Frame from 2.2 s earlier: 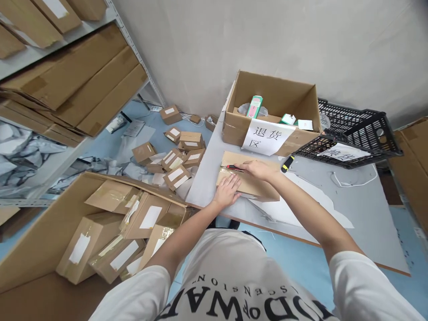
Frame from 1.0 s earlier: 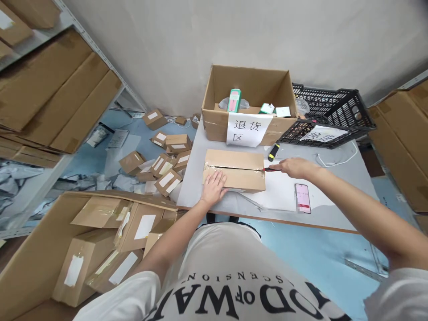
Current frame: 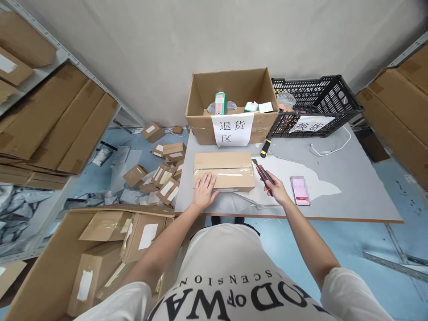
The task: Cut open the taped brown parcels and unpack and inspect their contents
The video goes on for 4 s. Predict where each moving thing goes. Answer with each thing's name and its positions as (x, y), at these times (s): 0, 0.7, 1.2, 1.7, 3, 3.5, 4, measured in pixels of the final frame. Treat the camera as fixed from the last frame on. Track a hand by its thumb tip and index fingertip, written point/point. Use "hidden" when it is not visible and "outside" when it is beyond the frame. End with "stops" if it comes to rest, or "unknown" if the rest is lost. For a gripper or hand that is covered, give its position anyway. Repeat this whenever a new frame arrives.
red and black utility knife: (263, 176) (265, 176) (270, 186) (274, 195) hidden (267, 185) (266, 188)
left hand: (217, 191)/(215, 177) (222, 188)/(215, 171) (222, 189)/(215, 172) (222, 189)/(215, 171) (195, 187)/(201, 183) (192, 186)/(196, 181) (195, 185)/(194, 182)
right hand: (265, 180)/(266, 170) (269, 181)/(267, 171) (275, 193)/(272, 183) (280, 203)/(279, 190) unknown

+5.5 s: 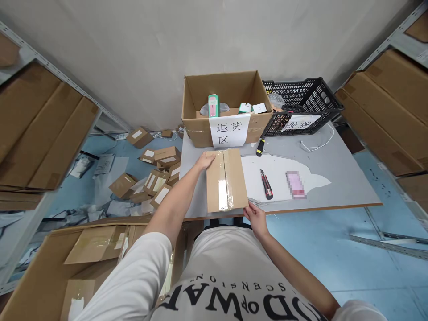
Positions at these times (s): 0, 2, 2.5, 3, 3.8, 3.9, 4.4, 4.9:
left hand: (215, 155)/(210, 154) (185, 182)/(198, 178) (187, 161)/(202, 162) unknown
right hand: (246, 206)/(246, 199) (257, 161)/(252, 165) unknown

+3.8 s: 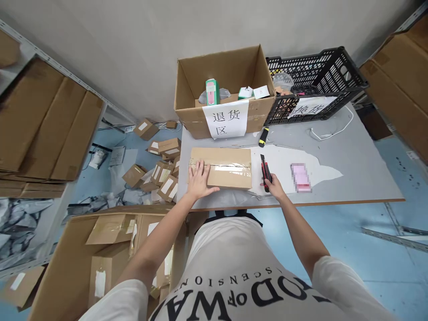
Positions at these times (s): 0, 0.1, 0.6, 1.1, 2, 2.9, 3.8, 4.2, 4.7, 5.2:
red and black utility knife: (265, 174) (263, 173) (263, 179) (266, 185) hidden (245, 185) stops
left hand: (219, 180)/(211, 165) (219, 181)/(212, 165) (221, 184)/(211, 164) (219, 185)/(209, 165) (221, 185)/(209, 165) (221, 196)/(211, 175) (222, 203)/(212, 177) (221, 200)/(212, 176) (200, 191)/(197, 161) (189, 186)/(196, 156)
right hand: (264, 179)/(265, 175) (264, 180)/(264, 174) (266, 185)/(264, 176) (270, 190)/(265, 182) unknown

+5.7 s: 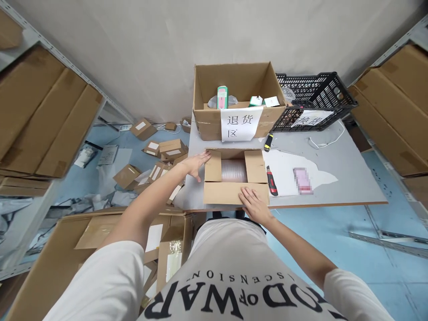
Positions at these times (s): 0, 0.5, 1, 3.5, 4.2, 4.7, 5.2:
small brown cardboard parcel: (235, 176) (235, 171) (234, 168) (230, 172) (230, 180) (192, 175) (192, 175)
orange and black book: hidden hidden hidden (231, 175) (236, 172) (245, 172) (236, 175)
white foam wrapping sheet: (233, 170) (233, 170) (233, 170) (231, 170) (238, 171) (251, 178) (242, 179)
left hand: (200, 179)/(211, 157) (225, 174)/(224, 171) (227, 182)/(228, 179) (229, 195)/(220, 180) (229, 193)/(214, 172) (206, 171)/(218, 159) (214, 178)/(211, 173)
right hand: (247, 206)/(239, 196) (249, 184)/(242, 177) (244, 180)/(241, 177) (238, 172)/(242, 173) (250, 167)/(250, 163) (272, 170)/(268, 160) (263, 170)/(261, 158)

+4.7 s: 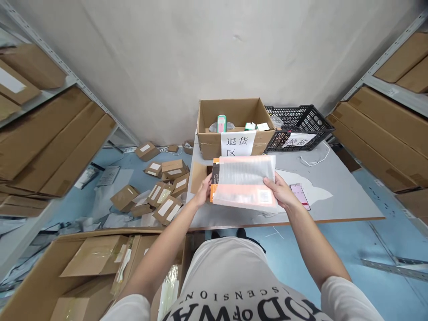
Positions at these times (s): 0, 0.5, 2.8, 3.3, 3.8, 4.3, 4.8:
orange and black book: (242, 182) (235, 185) (267, 169) (262, 165) (246, 169) (251, 172) (244, 160)
white foam wrapping sheet: (246, 182) (239, 183) (200, 210) stops
left hand: (209, 181)/(218, 173) (216, 187)/(212, 184) (225, 218)/(218, 223) (232, 180)/(228, 173) (233, 172)/(230, 165) (235, 174)/(234, 167) (255, 186)/(246, 168)
right hand: (264, 179)/(261, 171) (257, 179)/(255, 171) (293, 166)/(288, 165) (289, 164)/(283, 162) (276, 183)/(266, 175) (271, 183)/(266, 176) (249, 192)/(246, 174)

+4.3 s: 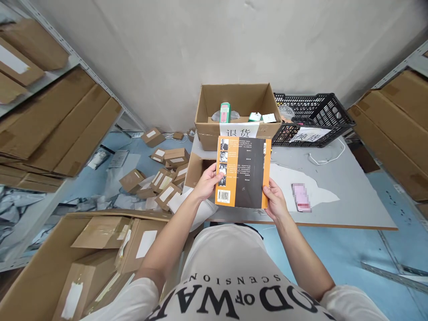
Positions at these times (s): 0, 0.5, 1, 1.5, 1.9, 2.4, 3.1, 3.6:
small brown cardboard parcel: (202, 170) (202, 170) (202, 170) (202, 170) (202, 170) (202, 170) (229, 173) (229, 175)
orange and black book: (243, 172) (235, 159) (241, 174) (248, 172) (252, 170) (267, 159) (312, 100) (288, 116)
left hand: (225, 174)/(226, 165) (243, 191)/(238, 168) (220, 181)/(226, 175) (227, 178)/(232, 172) (230, 176)/(235, 171) (240, 175)/(242, 166) (231, 192)/(235, 184) (230, 193)/(234, 184)
right hand: (265, 187)/(261, 177) (237, 196)/(235, 175) (263, 190)/(259, 174) (270, 191)/(264, 177) (271, 190)/(266, 178) (286, 176)/(281, 167) (320, 110)/(321, 103) (291, 119)/(291, 117)

